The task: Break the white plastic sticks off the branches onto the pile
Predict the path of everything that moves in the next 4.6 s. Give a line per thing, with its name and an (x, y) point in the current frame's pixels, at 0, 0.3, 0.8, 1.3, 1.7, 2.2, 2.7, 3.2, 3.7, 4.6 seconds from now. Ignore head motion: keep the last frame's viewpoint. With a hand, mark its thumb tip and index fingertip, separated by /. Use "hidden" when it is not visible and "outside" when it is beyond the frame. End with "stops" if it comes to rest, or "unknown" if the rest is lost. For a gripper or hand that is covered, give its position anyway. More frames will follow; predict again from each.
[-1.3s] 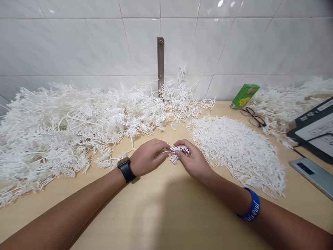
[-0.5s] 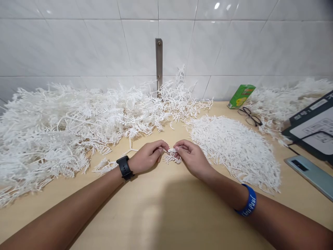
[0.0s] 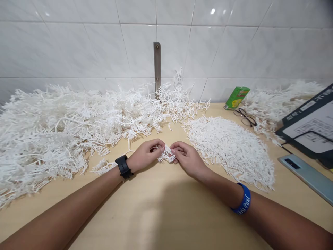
left hand: (164, 149)/(165, 151) (164, 149)/(164, 151) (164, 147)/(163, 148) (166, 154)/(166, 156) (166, 156)/(166, 157) (165, 157)/(168, 157) (166, 155)/(167, 157) (165, 154)/(166, 155) (166, 157)/(168, 156) (165, 154)/(166, 152)
right hand: (170, 150)/(170, 152) (170, 152)/(170, 151) (170, 152)/(170, 153) (168, 153)/(168, 155) (169, 155)/(169, 157) (169, 156)/(167, 157) (169, 157)/(169, 157) (169, 154)/(168, 158) (170, 157)/(169, 160) (168, 155)/(167, 157)

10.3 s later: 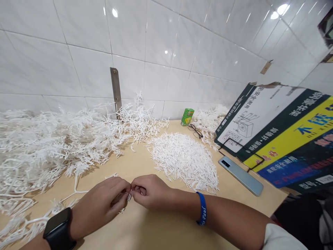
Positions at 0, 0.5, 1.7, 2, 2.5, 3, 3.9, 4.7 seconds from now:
white plastic branch: (125, 196) (123, 198) (120, 203) (119, 202) (119, 197) (121, 197) (119, 186) (116, 183)
left hand: (127, 194)/(125, 200) (127, 194)/(124, 200) (126, 193)/(124, 199) (127, 193)/(125, 198) (127, 193)/(124, 200) (125, 192)/(126, 200) (126, 183)/(128, 187) (125, 175)/(125, 178)
right hand: (134, 194)/(136, 197) (134, 195)/(132, 198) (129, 201)/(132, 200) (133, 196)/(134, 199) (133, 196)/(135, 199) (135, 193)/(138, 200) (133, 183)/(133, 192) (128, 173)/(128, 184)

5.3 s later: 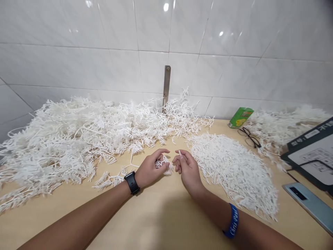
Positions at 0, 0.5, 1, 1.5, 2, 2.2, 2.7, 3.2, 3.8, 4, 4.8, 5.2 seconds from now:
white plastic branch: (164, 165) (167, 164) (164, 163) (160, 157) (164, 163) (164, 164) (164, 165) (165, 165) (165, 167) (165, 168) (164, 165) (167, 165)
left hand: (168, 162)/(169, 153) (162, 159)/(166, 155) (161, 157)/(164, 155) (157, 152)/(160, 150) (167, 163)/(166, 156) (168, 164)/(166, 157) (166, 161)/(166, 159) (162, 161)/(172, 159) (165, 162)/(169, 159) (166, 162)/(169, 161) stops
right hand: (180, 155)/(176, 153) (177, 156)/(172, 156) (184, 152)/(180, 149) (182, 160)/(178, 152) (171, 162)/(168, 158) (169, 162)/(167, 161) (168, 162)/(167, 163) (166, 163)/(167, 164) (169, 162)/(169, 165) (167, 163)/(168, 166) (167, 163)/(167, 163) (171, 160)/(170, 163)

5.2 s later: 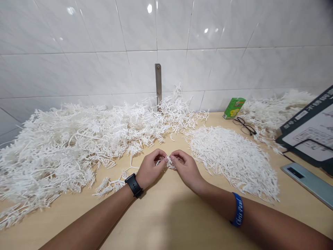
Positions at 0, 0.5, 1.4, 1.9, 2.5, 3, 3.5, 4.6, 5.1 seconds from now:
white plastic branch: (168, 162) (167, 164) (165, 164) (168, 168) (167, 170) (169, 175) (168, 167) stops
left hand: (167, 159)/(167, 159) (168, 158)/(168, 160) (167, 160)/(167, 160) (169, 159)/(167, 160) (171, 162)/(169, 163) (171, 165)/(173, 167) (170, 157)/(168, 156) (171, 159)/(168, 162) (172, 159)/(171, 165)

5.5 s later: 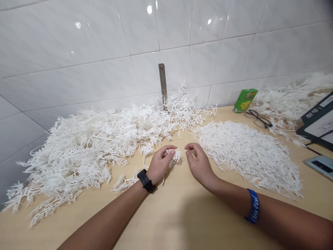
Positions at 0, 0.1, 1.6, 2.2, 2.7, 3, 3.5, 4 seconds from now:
small white plastic stick: hidden hidden hidden (183, 155) (192, 147) hidden hidden hidden
left hand: (176, 151)/(177, 150) (176, 151)/(176, 148) (180, 154)/(178, 157) (183, 154)/(180, 157) (175, 151)/(174, 148) (179, 154)/(175, 153) (182, 156)/(178, 156) (178, 152)/(176, 152)
right hand: (188, 153)/(185, 150) (190, 154)/(186, 148) (182, 154)/(181, 157) (184, 154)/(183, 157) (193, 147)/(191, 148) (189, 150)/(185, 148) (182, 153)/(181, 154) (182, 155)/(180, 159)

